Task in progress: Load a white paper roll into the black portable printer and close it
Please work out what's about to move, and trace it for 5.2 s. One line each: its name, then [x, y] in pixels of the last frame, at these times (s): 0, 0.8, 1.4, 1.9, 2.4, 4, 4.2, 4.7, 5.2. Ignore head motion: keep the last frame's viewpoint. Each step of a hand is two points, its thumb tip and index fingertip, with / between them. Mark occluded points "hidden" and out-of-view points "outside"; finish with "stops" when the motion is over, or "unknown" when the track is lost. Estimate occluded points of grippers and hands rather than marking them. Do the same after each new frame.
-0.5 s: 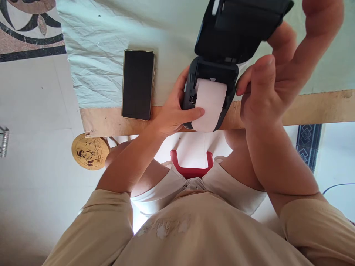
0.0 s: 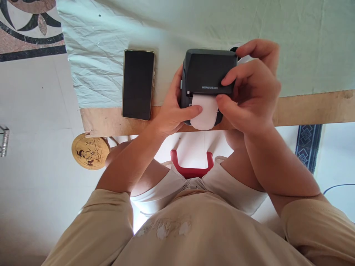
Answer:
black portable printer: [209, 87] [207, 89] [207, 89] [206, 87] [206, 86] [209, 85] [208, 85] [209, 85] [200, 81]
white paper roll with small core: [205, 110] [203, 117] [205, 116] [204, 115] [201, 112] hidden [323, 34] [283, 47] [293, 42]
white paper roll with wide core: hidden hidden hidden hidden hidden [241, 59] [241, 59] [237, 57] [234, 56]
left hand: [205, 108]/[193, 68] [191, 90]/[195, 60] [189, 78]/[198, 57] [179, 72]/[195, 55] [175, 66]/[200, 68] [188, 75]/[203, 64] [189, 76]/[204, 64] [189, 76]/[201, 62] [175, 73]/[192, 64]
right hand: [216, 100]/[222, 86] [213, 102]/[222, 53] [214, 102]/[220, 58] [222, 100]/[224, 56] [211, 102]/[225, 49] unknown

